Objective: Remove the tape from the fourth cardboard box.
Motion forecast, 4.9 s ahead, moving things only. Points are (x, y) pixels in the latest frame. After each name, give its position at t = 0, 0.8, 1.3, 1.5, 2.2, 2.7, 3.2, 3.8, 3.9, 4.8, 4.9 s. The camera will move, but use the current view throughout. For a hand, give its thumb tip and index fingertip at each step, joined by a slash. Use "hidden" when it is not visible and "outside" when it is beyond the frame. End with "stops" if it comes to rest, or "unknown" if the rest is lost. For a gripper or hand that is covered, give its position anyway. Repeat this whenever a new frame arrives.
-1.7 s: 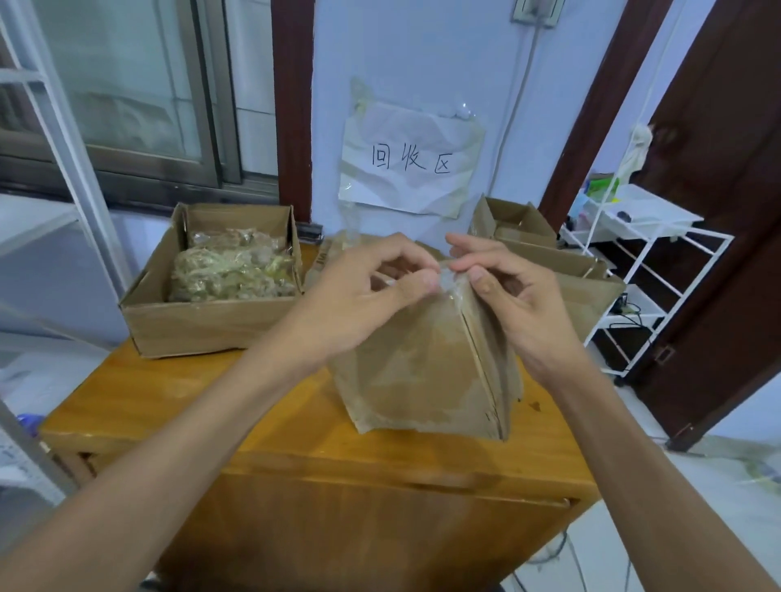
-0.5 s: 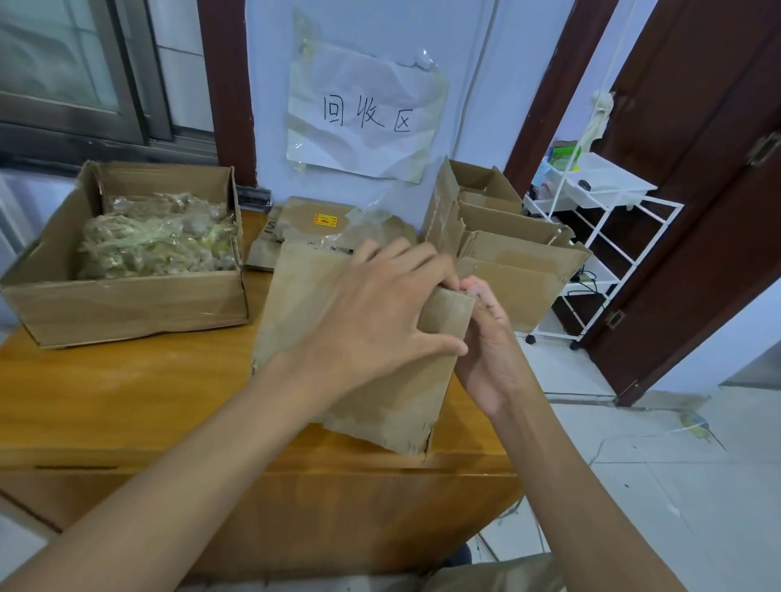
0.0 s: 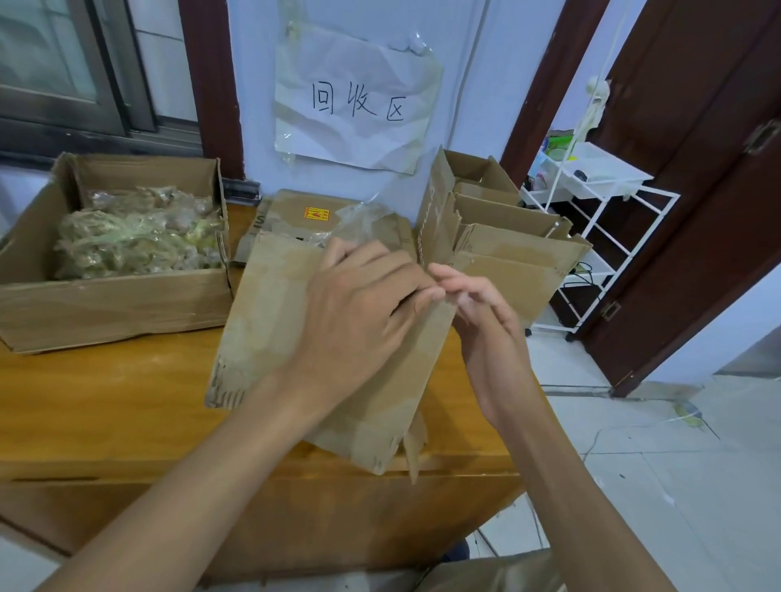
small brown cardboard box: (332, 348) (335, 387) (311, 385) (312, 391) (316, 394) (322, 396) (320, 389) (332, 389) (335, 384) stops
clear packing tape strip: (390, 250) (357, 361) (311, 343) (311, 349) (318, 351) (321, 348) (331, 345) (334, 361) (337, 355) (344, 371) (345, 371)
left hand: (436, 273)/(425, 289) (311, 317)/(315, 340) (358, 450)/(340, 381) (356, 418)/(348, 371) (366, 413)/(354, 371) (354, 414)/(346, 369) (314, 419)/(329, 372) (318, 464)/(346, 380) (349, 475)/(351, 387) (341, 461)/(332, 396) (340, 461)/(330, 397)
right hand: (460, 295)/(440, 291) (393, 414)/(397, 365) (378, 414)/(368, 391) (386, 401)/(386, 384) (407, 397)/(416, 405) (376, 432)/(396, 399) (369, 425)/(391, 411) (376, 407)/(378, 414) (371, 421)/(368, 429) (363, 429)/(378, 456) (372, 427)/(379, 457)

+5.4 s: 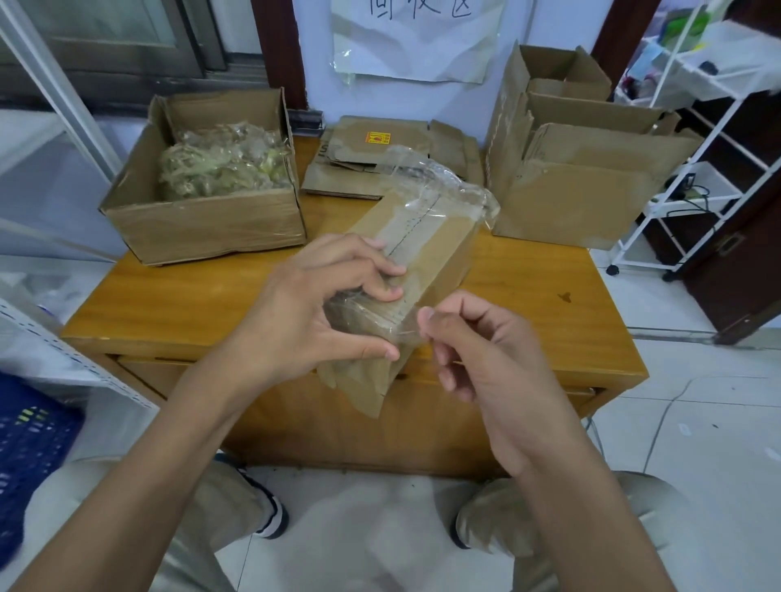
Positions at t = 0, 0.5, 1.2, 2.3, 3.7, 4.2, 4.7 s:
small brown cardboard box: (397, 287) (389, 291) (390, 257) (463, 225) (428, 255) (422, 256) (435, 272)
clear packing tape strip: (403, 262) (389, 258) (399, 231) (524, 234) (510, 293) (504, 295) (523, 296)
left hand: (397, 349)/(387, 298) (396, 323)/(399, 280) (430, 372)/(311, 243) (488, 335)/(513, 120) (475, 350)/(490, 132) (471, 351)/(483, 126) (470, 377)/(488, 144)
right hand: (419, 314)/(429, 345) (430, 307)/(429, 327) (424, 270)/(431, 283) (548, 260)/(562, 251) (504, 265)/(524, 281) (484, 279)/(506, 281) (516, 266)/(518, 272)

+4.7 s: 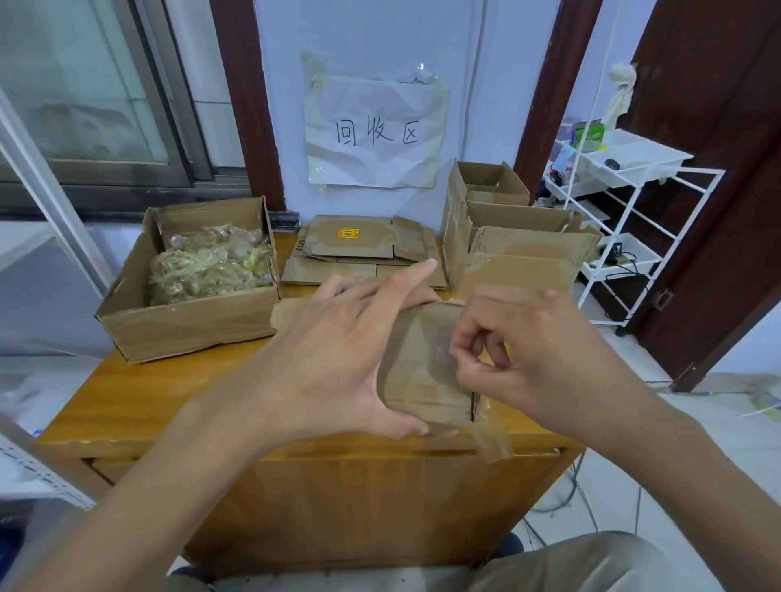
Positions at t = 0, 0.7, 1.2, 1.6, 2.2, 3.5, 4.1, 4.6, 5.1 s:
small brown cardboard box: (400, 364) (403, 378) (408, 371) (405, 373) (392, 386) (406, 365) (394, 345) (398, 353) (385, 342)
clear packing tape strip: (470, 378) (480, 384) (497, 395) (487, 389) (486, 401) (495, 387) (447, 404) (460, 411) (501, 402)
left hand: (436, 450)/(432, 265) (437, 474)/(436, 298) (444, 466)/(434, 296) (444, 476)/(434, 298) (421, 485)/(421, 314) (356, 457)/(395, 382) (389, 418)/(365, 377) (371, 402)/(353, 376) (379, 393)/(364, 349)
right hand: (462, 355)/(464, 360) (476, 357)/(490, 384) (522, 374)/(516, 403) (456, 349)/(480, 355) (492, 365)/(494, 416) (471, 412)/(466, 410) (424, 416)/(429, 411) (466, 412)/(463, 422) (523, 412)/(520, 426)

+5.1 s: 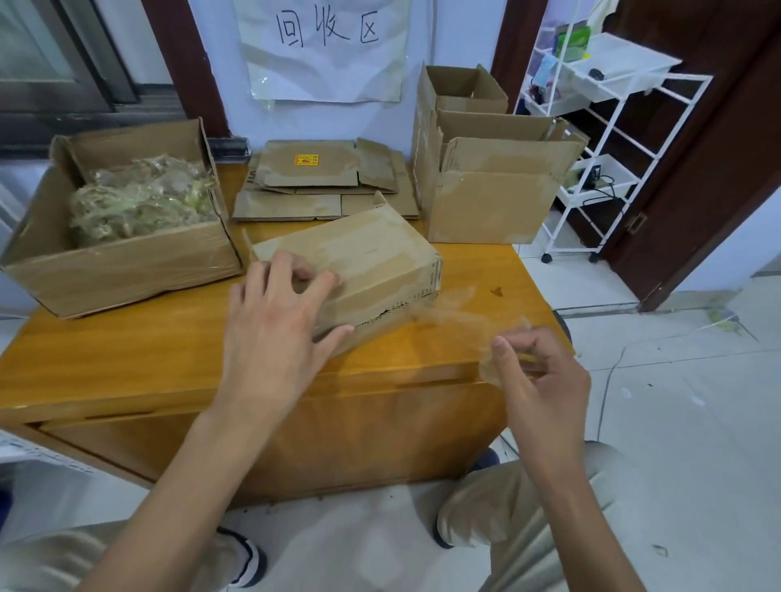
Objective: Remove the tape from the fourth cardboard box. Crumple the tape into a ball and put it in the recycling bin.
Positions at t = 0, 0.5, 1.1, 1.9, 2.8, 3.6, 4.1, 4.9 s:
small brown cardboard box: (348, 275) (362, 259) (358, 238) (329, 221) (321, 221) stops
clear packing tape strip: (476, 330) (534, 320) (460, 301) (387, 267) (386, 380) (352, 389) (350, 387) (365, 404)
left hand: (346, 331)/(325, 285) (343, 303)/(330, 267) (314, 294)/(297, 238) (377, 242)/(349, 202) (378, 360)/(370, 333) (270, 354)/(292, 352) (312, 378)/(305, 355) (357, 415)/(347, 380)
right hand: (499, 338)/(496, 353) (584, 320)/(586, 343) (451, 282)/(464, 252) (367, 244)/(379, 218) (367, 331)/(369, 353) (383, 414)/(369, 374) (362, 392)/(357, 355) (378, 381)/(400, 365)

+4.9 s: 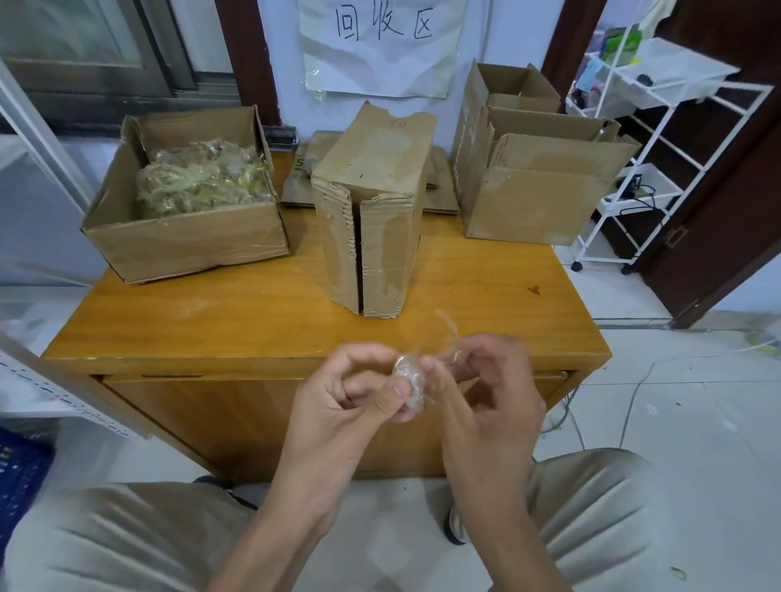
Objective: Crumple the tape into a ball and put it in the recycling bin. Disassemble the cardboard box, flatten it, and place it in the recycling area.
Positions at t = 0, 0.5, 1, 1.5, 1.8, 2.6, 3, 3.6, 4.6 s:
clear packing tape strip: (415, 376) (420, 359) (392, 343) (348, 362) (341, 364) (217, 295) (157, 218) hidden hidden
left hand: (407, 385)/(396, 354) (413, 351)/(424, 338) (395, 356)/(385, 329) (340, 349)/(356, 343) (328, 363)/(336, 330) (211, 300)/(206, 282) (84, 190)/(124, 206) (104, 205)/(109, 178) (347, 228)/(370, 187)
right hand: (430, 355)/(452, 342) (418, 373)/(400, 364) (408, 343)/(404, 336) (362, 369)/(354, 366) (352, 372)/(349, 318) (222, 316)/(212, 257) (156, 221)/(151, 209) (196, 173)/(176, 148) (393, 229)/(406, 169)

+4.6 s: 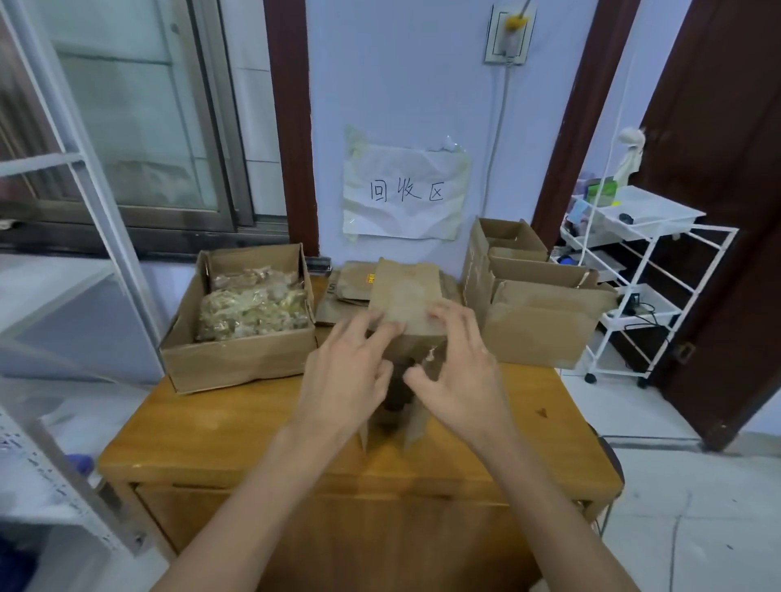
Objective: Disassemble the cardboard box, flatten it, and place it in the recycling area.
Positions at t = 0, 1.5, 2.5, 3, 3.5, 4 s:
small brown cardboard box: (403, 342) (443, 407) (407, 430) (390, 269) (395, 288) (389, 286)
left hand: (375, 361)/(395, 328) (373, 447)/(382, 386) (324, 512)/(368, 444) (358, 303)/(358, 268) (383, 292)/(378, 280) (402, 281)/(385, 277)
right hand: (413, 366)/(424, 318) (492, 460)/(498, 391) (465, 498)/(433, 443) (444, 313)/(418, 275) (413, 300)/(410, 307) (402, 288)/(410, 280)

